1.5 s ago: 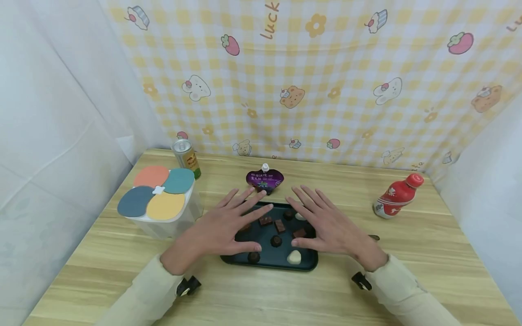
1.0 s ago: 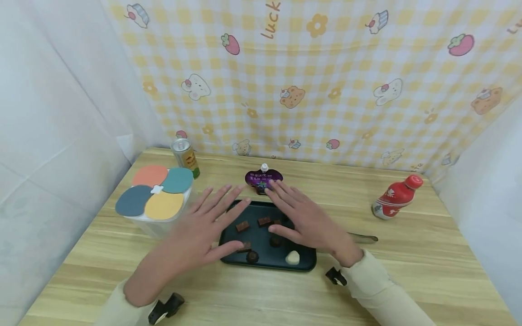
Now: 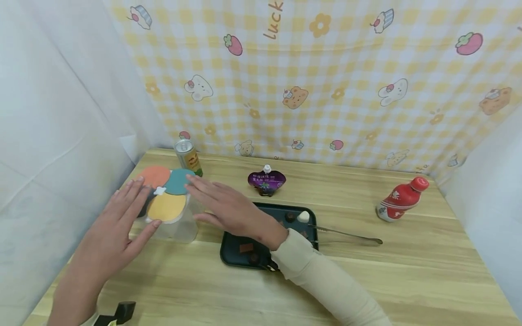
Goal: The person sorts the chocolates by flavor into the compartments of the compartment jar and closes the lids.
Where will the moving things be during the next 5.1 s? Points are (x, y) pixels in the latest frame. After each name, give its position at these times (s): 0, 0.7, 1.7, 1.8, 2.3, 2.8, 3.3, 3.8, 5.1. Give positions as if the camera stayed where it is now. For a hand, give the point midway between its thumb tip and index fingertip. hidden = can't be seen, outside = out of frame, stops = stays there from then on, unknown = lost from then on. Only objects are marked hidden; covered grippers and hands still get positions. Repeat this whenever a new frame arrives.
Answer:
left hand: (147, 208) (153, 207) (153, 207) (153, 208) (153, 206) (152, 202) (160, 192) (158, 190) (157, 189)
right hand: (185, 204) (173, 201) (174, 202) (173, 202) (172, 200) (172, 195) (171, 190) (178, 185) (318, 220)

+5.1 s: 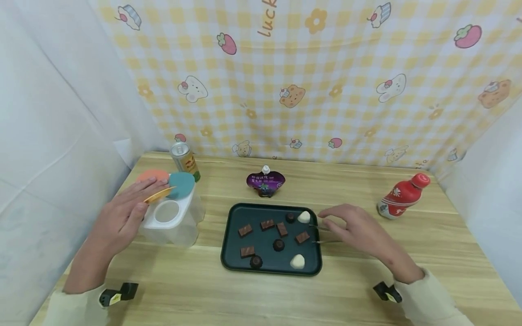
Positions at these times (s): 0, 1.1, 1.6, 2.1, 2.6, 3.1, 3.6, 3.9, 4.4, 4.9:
metal tongs: (336, 235) (342, 235) (340, 232) (339, 225) (336, 224) (335, 223) (335, 223) (335, 223) (320, 215) (280, 206)
white chocolate: (304, 217) (304, 217) (304, 217) (304, 217) (304, 217) (304, 218) (303, 218) (303, 216) (287, 207) (245, 199)
right hand: (320, 221) (342, 240) (342, 238) (340, 228) (336, 225) (335, 226) (335, 226) (336, 224) (323, 217) (281, 208)

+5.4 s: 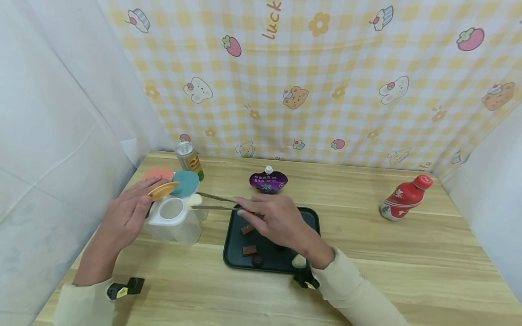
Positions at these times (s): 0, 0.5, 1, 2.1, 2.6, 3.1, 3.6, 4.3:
metal tongs: (228, 204) (204, 206) (203, 208) (238, 208) (291, 227) (322, 253) (327, 257) (328, 259)
white chocolate: (194, 200) (171, 204) hidden (185, 233) stops
right hand: (233, 209) (211, 210) (209, 210) (241, 212) (294, 230) (322, 255) (328, 260) (329, 263)

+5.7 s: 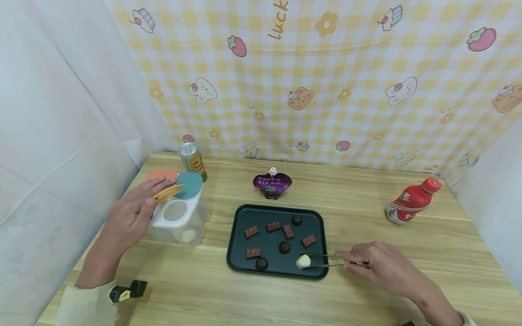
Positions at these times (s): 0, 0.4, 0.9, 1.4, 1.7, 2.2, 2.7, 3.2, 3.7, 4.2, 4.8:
metal tongs: (335, 261) (335, 259) (321, 239) (285, 219) (258, 214) (218, 209) (210, 211) (209, 212) (232, 213) (291, 234) (345, 241)
white chocolate: (303, 262) (303, 259) (288, 239) (250, 216) (222, 208) (183, 203) (175, 206) (193, 229) stops
right hand: (338, 264) (338, 262) (325, 243) (288, 223) (262, 218) (225, 212) (216, 214) (215, 215) (236, 216) (294, 237) (348, 246)

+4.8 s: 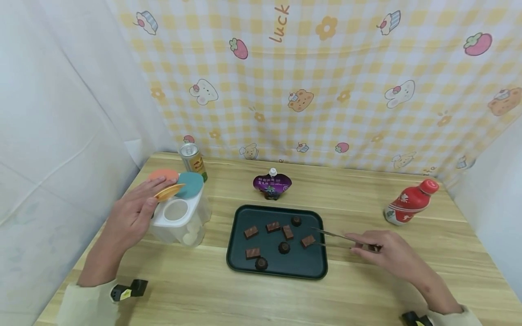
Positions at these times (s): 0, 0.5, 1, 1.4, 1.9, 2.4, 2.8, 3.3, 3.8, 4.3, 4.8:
metal tongs: (344, 241) (345, 242) (346, 242) (345, 242) (358, 245) stops
left hand: (160, 189) (159, 189) (159, 189) (160, 190) (161, 191) (165, 195) (169, 200) (171, 208) stops
right hand: (347, 246) (350, 246) (348, 247) (338, 239) (244, 212) (191, 178) (183, 185) (181, 193) (180, 194) stops

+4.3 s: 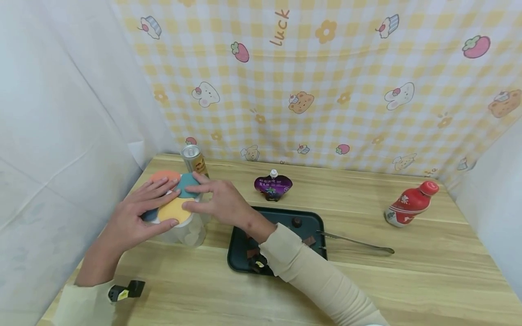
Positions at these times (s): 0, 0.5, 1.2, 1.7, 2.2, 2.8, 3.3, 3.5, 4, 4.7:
right hand: (179, 198) (180, 197) (187, 178) (192, 182) (193, 193) (189, 197) (189, 198) (190, 198) (187, 194) (213, 187)

